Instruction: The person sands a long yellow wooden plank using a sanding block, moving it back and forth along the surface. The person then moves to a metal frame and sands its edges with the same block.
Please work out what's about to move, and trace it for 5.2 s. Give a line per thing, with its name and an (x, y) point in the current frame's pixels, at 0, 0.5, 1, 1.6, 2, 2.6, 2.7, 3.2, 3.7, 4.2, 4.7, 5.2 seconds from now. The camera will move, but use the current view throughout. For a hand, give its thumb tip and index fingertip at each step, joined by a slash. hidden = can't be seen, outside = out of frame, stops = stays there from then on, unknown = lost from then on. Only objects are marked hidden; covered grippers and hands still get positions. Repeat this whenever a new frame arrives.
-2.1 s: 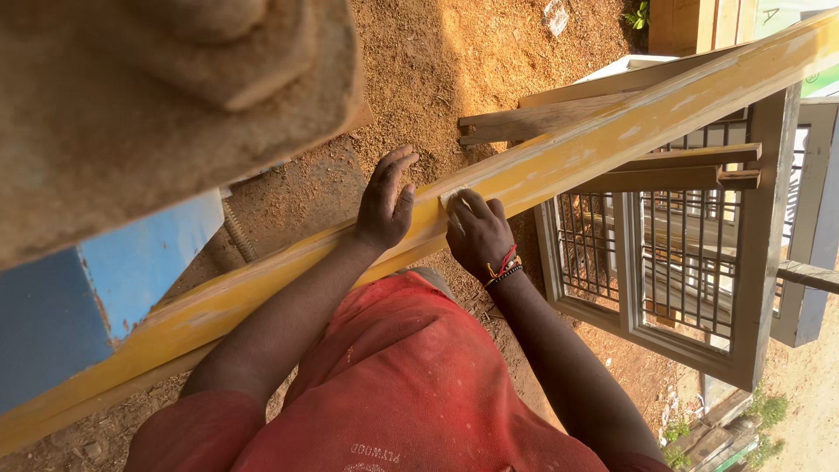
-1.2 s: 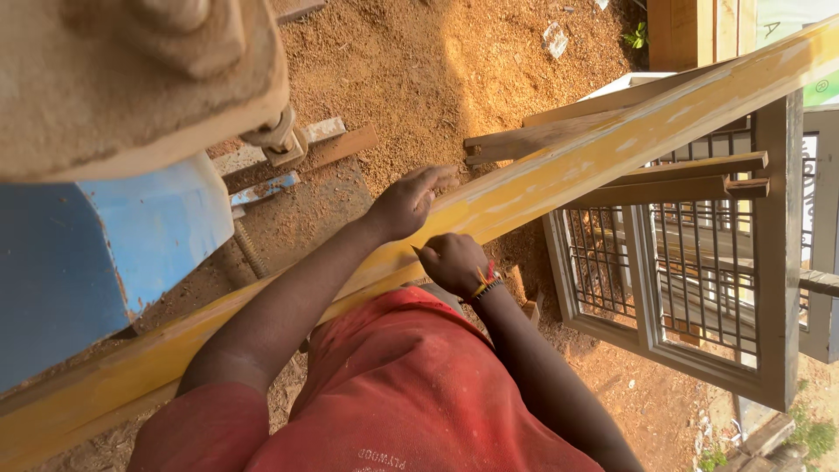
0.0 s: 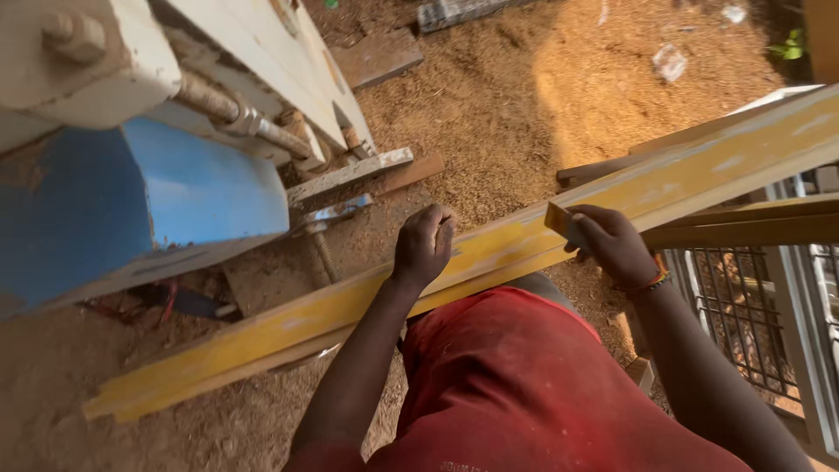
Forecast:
blue putty scraper with yellow filler: (562, 222) (554, 205) (477, 228) (485, 179) (508, 160) (481, 222) (464, 235) (441, 268) (460, 242) (425, 288) (460, 267) (499, 221)
left hand: (453, 221)/(448, 221) (421, 277)/(418, 271) (477, 375)/(474, 363) (434, 356)/(424, 341) (490, 376)/(472, 360) (482, 365)/(466, 352) (479, 359)/(463, 348) (473, 356)/(464, 348) (459, 356)/(453, 351) (448, 360)/(436, 352) (437, 371)/(423, 355) (459, 320)/(457, 312)
right hand: (578, 217)/(562, 217) (563, 195)/(543, 197) (480, 215)/(467, 222) (499, 180)/(483, 173) (520, 165)/(503, 158) (500, 219)/(486, 222) (487, 232)/(471, 237) (457, 263)/(445, 277) (475, 240)/(460, 252) (439, 283)/(427, 290) (470, 264)/(462, 269) (513, 223)/(501, 221)

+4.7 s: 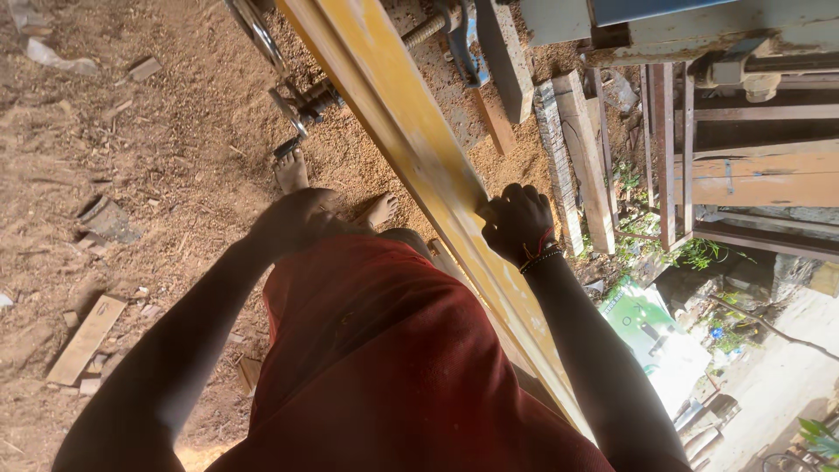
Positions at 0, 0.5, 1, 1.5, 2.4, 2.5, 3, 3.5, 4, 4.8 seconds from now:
blue putty scraper with yellow filler: (485, 210) (538, 231) (499, 224) (495, 247) (429, 257) (430, 256) (425, 255) (421, 253) (421, 253) (404, 253)
left hand: (328, 216)/(332, 192) (441, 227)/(439, 221) (492, 230)/(476, 241) (498, 244)/(494, 261) (432, 263)/(422, 262) (435, 262)/(426, 251) (429, 259)/(423, 248) (426, 261)/(411, 242) (426, 260)/(419, 253) (407, 259)/(407, 260)
right hand: (493, 219)/(483, 212) (544, 244)/(535, 233) (524, 227)/(526, 209) (535, 236)/(533, 230) (478, 159)/(468, 148) (473, 155)/(463, 145) (502, 166)/(479, 159) (496, 156)/(467, 146) (503, 164)/(473, 158) (500, 167)/(477, 160)

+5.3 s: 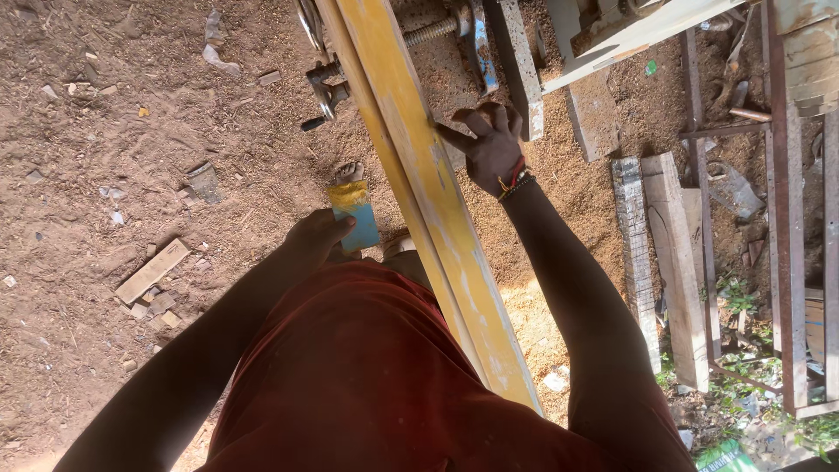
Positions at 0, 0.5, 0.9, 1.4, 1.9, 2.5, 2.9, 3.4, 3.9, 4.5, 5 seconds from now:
blue putty scraper with yellow filler: (354, 216) (348, 218) (346, 214) (331, 208) (319, 209) (322, 205) (321, 206) (384, 223) (386, 216) (341, 188) (342, 182)
left hand: (348, 221)/(358, 226) (341, 222)/(353, 230) (342, 221)/(353, 231) (330, 214)/(345, 225) (316, 215)/(333, 226) (319, 212)/(335, 222) (315, 213)/(331, 225) (381, 219)/(390, 247) (382, 208)/(381, 236) (337, 187)/(346, 210) (335, 182)/(349, 202)
right hand: (474, 153)/(437, 131) (469, 131)/(431, 120) (477, 136)/(434, 132) (485, 143)/(439, 139) (489, 148)/(442, 146) (484, 156)/(444, 154) (475, 181)/(447, 182) (412, 213)/(403, 192) (434, 218)/(419, 208) (452, 172)/(448, 159) (479, 182)/(449, 164)

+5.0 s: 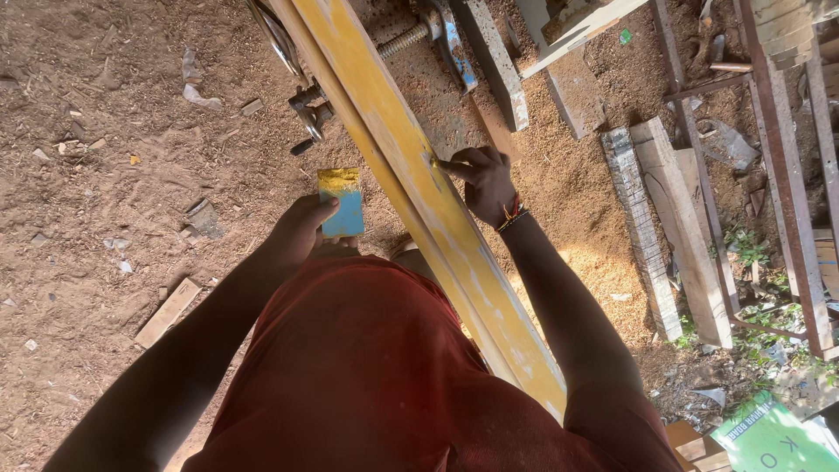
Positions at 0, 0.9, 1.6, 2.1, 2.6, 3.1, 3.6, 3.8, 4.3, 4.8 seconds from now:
right hand: (473, 179)/(441, 166) (467, 165)/(432, 153) (474, 181)/(437, 165) (475, 188)/(440, 171) (476, 189)/(448, 182) (467, 176)/(435, 174) (446, 174)/(434, 153) (453, 178)/(436, 156) (466, 161)/(433, 152) (478, 173)/(438, 166)

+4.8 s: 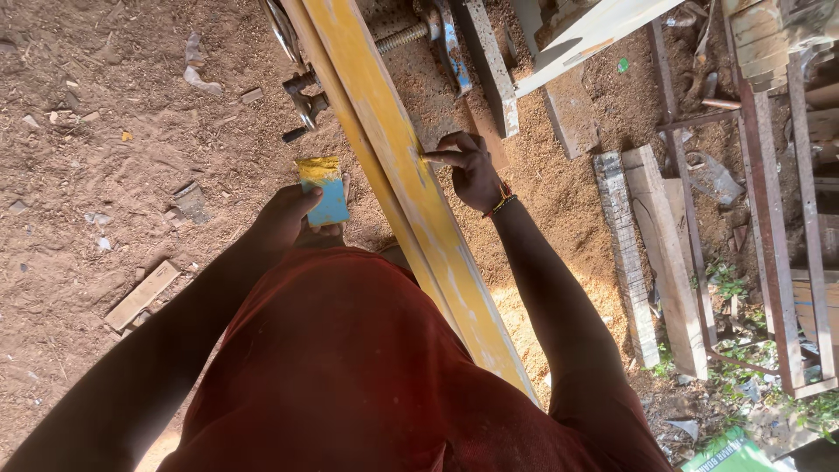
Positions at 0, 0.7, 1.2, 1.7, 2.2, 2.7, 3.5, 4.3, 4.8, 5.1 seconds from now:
blue putty scraper with yellow filler: (323, 190) (321, 195) (323, 193) (324, 188) (335, 189) (328, 197) (388, 197) (390, 193) (425, 178) (420, 172)
left hand: (318, 193)/(332, 210) (316, 196)/(333, 206) (320, 194)/(334, 208) (316, 193)/(329, 201) (330, 190)/(345, 198) (316, 197)/(335, 203) (382, 205)/(384, 209) (382, 203)/(394, 210) (396, 231)/(384, 229) (350, 221)/(342, 229)
right hand: (464, 171)/(425, 159) (453, 167)/(431, 140) (450, 173)/(429, 132) (458, 175)/(441, 139) (469, 192)/(451, 155) (459, 200)/(447, 158) (447, 179)/(439, 154) (417, 196)/(407, 182) (427, 196)/(418, 165) (427, 188)/(411, 168)

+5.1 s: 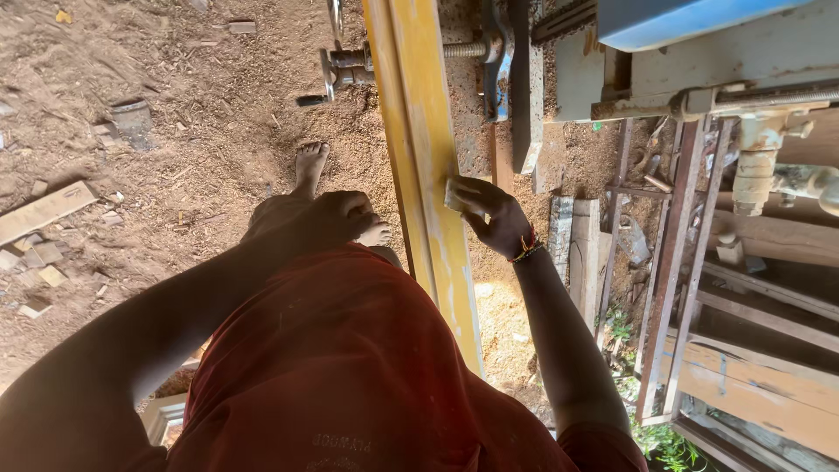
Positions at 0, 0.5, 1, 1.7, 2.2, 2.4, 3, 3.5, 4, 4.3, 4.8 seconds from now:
blue putty scraper with yellow filler: (460, 195) (493, 213) (436, 156) (455, 223) (482, 246) (474, 278) (475, 327) (490, 366) (507, 306) (483, 279) (480, 281)
left hand: (374, 220)/(360, 224) (375, 206)/(366, 214) (372, 179)/(360, 185) (386, 175)/(374, 177) (460, 148)/(456, 144) (455, 148)/(456, 142) (456, 174)/(458, 173) (470, 243)/(471, 238) (491, 310)/(475, 311) (483, 283)/(466, 286) (484, 283)/(468, 290)
right hand: (461, 211)/(454, 190) (485, 224)/(487, 197) (445, 168)/(435, 159) (463, 233)/(458, 234) (485, 259)/(481, 243) (474, 298)/(474, 279) (471, 340)/(477, 325) (495, 380)/(498, 364) (518, 321)/(521, 314) (521, 295)/(538, 285) (519, 290)/(526, 283)

